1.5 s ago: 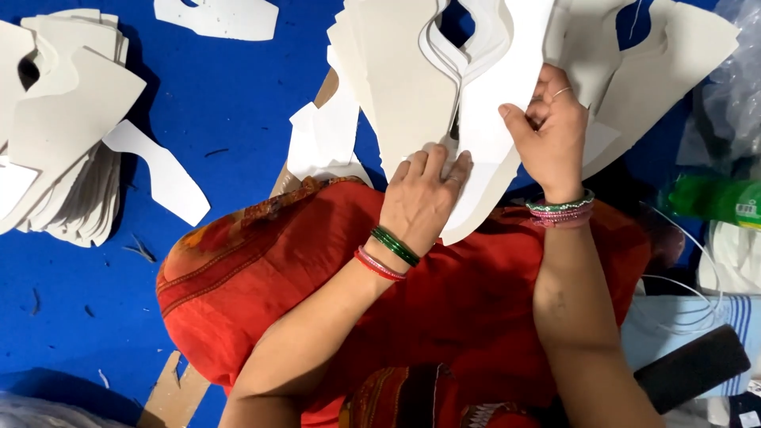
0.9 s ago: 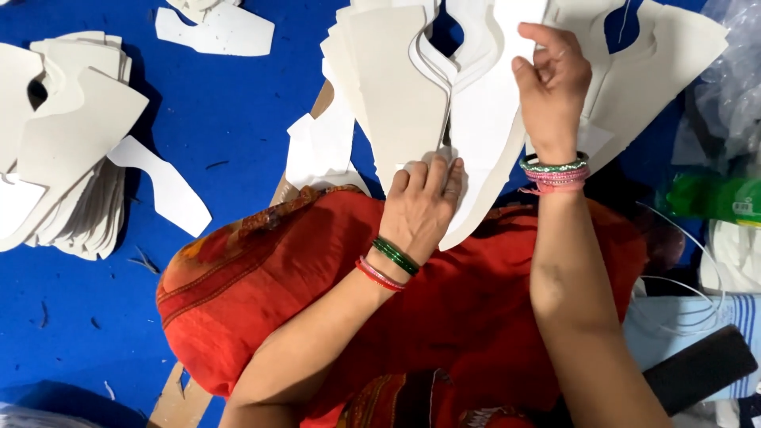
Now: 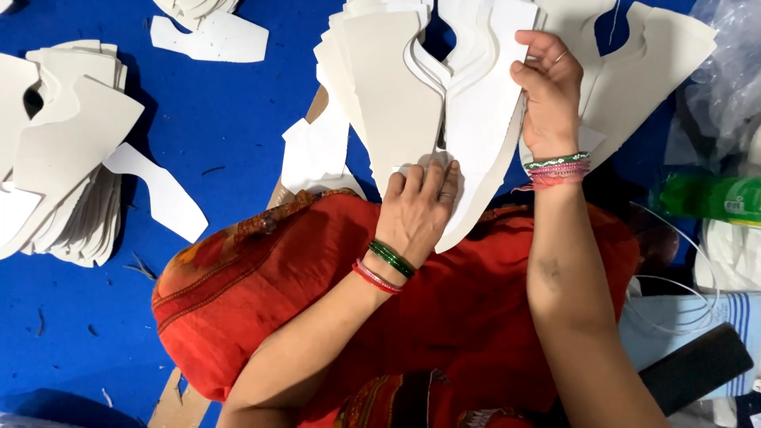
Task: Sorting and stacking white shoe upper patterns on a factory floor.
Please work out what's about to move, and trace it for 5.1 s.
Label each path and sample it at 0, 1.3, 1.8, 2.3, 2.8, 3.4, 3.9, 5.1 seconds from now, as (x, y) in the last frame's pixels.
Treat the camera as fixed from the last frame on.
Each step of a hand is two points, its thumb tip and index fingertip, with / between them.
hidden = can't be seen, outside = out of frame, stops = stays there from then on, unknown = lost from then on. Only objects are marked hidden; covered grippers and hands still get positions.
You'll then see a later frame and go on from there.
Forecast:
long white shoe side panel: (483, 119) (468, 18) stops
white curved shoe panel: (162, 193) (162, 193) (162, 193) (157, 143) (242, 145) stops
white curved shoe panel: (214, 39) (214, 39) (214, 39) (214, 39) (198, 10) (221, 52) stops
white curved shoe panel: (321, 143) (321, 143) (321, 143) (321, 143) (321, 143) (321, 143) (320, 101) (289, 43)
left hand: (432, 193)/(452, 157) (331, 78)/(342, 62) (207, 82)/(208, 79) (201, 142)/(182, 131) (253, 25)/(253, 4) (289, 117)/(281, 94) (328, 89)/(318, 77) (342, 129)/(327, 118)
right hand: (513, 65)/(522, 35) (468, 96)/(514, 47) (473, 91)/(506, 41) (475, 77)/(510, 28) (471, 86)/(496, 39) (472, 85)/(504, 36) (473, 84)/(510, 35) (465, 88)/(470, 66)

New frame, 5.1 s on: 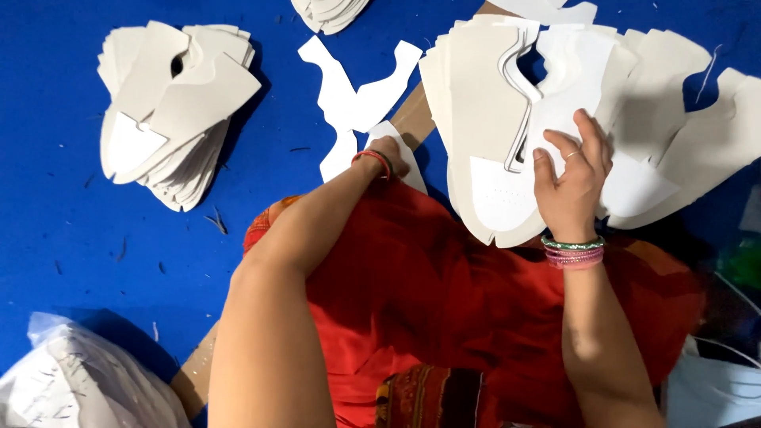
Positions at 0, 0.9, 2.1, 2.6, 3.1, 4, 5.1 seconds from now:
white curved shoe panel: (402, 160) (392, 69) (392, 69) (392, 69) (392, 69) (392, 69) hidden
white curved shoe panel: hidden (375, 153) (388, 98) (379, 101) (407, 90) (411, 102) (420, 80)
left hand: (407, 169)/(395, 158) (382, 156)/(366, 147) (397, 66)/(388, 41) (456, 95)/(454, 76) (385, 80)/(381, 59) (404, 93)/(401, 89) (413, 23)/outside
right hand: (537, 153)/(546, 136) (534, 153)/(543, 135) (545, 157)/(552, 141) (541, 152)/(547, 136) (538, 152)/(545, 138) (541, 153)/(548, 138) (517, 156)/(528, 128)

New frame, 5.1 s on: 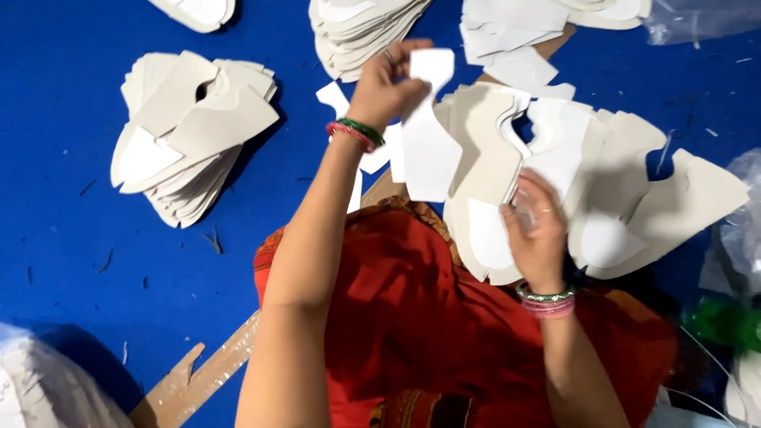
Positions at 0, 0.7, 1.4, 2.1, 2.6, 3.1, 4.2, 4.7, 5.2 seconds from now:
white curved shoe panel: hidden (405, 134) (405, 134) (405, 134) (405, 134) hidden (432, 124) (431, 118) (396, 128)
white curved shoe panel: hidden (389, 145) (372, 73) (469, 144) (456, 65) (497, 110) (369, 41) (370, 53) (375, 60)
white curved shoe panel: (428, 131) (504, 176) (504, 184) (481, 200) (475, 170) (494, 164) (371, 6) hidden hidden
left hand: (424, 85)/(428, 43) (376, 140)/(375, 120) (360, 67)/(349, 39) (474, 110)/(475, 96) (415, 66)/(411, 33) (469, 118)/(455, 107) (343, 56)/(329, 30) (343, 61)/(330, 40) (348, 66)/(333, 46)
right hand: (506, 203)/(516, 180) (513, 199)/(516, 184) (525, 199)/(528, 182) (496, 213)/(501, 183) (487, 202)/(495, 168) (508, 169)/(532, 135) (427, 157)/(438, 147) (447, 122)/(450, 107) (398, 149)/(395, 144)

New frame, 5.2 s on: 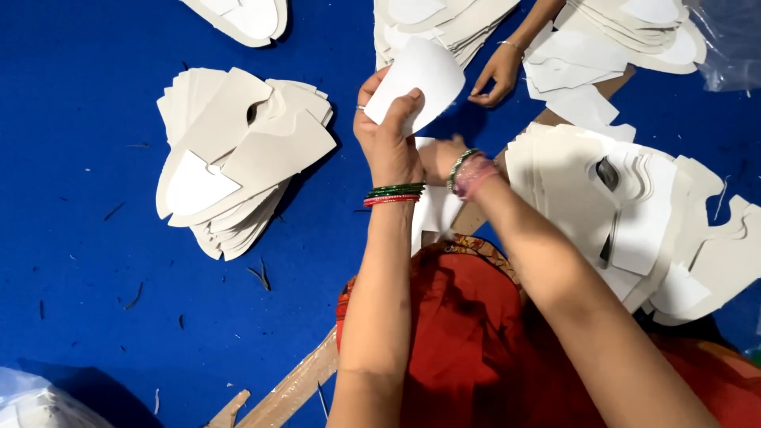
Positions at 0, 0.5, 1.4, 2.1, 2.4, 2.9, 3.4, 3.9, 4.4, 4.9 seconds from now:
white curved shoe panel: (420, 226) (420, 226) (420, 226) (420, 226) (420, 226) (420, 226) (420, 226) (420, 226) (420, 226) (420, 249)
white curved shoe panel: (435, 204) (435, 204) (435, 204) (435, 204) (435, 204) (435, 204) (435, 204) (435, 193) (481, 141) (453, 133)
white curved shoe panel: (426, 152) (439, 163) (474, 191) hidden hidden hidden hidden hidden hidden hidden
white curved shoe panel: (419, 83) (419, 89) (592, 329) (666, 296) (663, 286) (633, 268) (588, 184) (508, 152) stops
left hand: (410, 95)/(391, 70) (414, 96)/(394, 74) (544, 305)/(556, 294) (565, 267)/(584, 246) (550, 258)/(564, 244) (527, 221)/(536, 209) (422, 167)/(416, 148) (407, 175)/(399, 168) (465, 131)/(465, 112) (409, 209)/(396, 195)
right hand: (423, 173)/(419, 168) (438, 212)/(456, 189) (654, 331)/(653, 310) (655, 289)/(677, 269) (658, 277)/(681, 254) (629, 267)/(646, 242) (574, 205)/(588, 176) (527, 292)/(523, 273) (480, 333)/(480, 317) (473, 318)/(474, 307)

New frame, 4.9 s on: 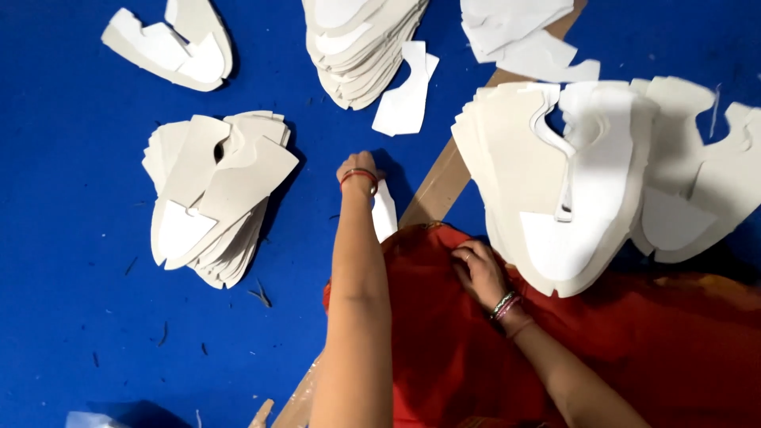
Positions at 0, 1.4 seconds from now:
white curved shoe panel: (383, 208) (372, 114)
left hand: (383, 178)/(369, 167) (442, 102)/(445, 90)
right hand: (456, 266)/(454, 256) (529, 208)/(549, 158)

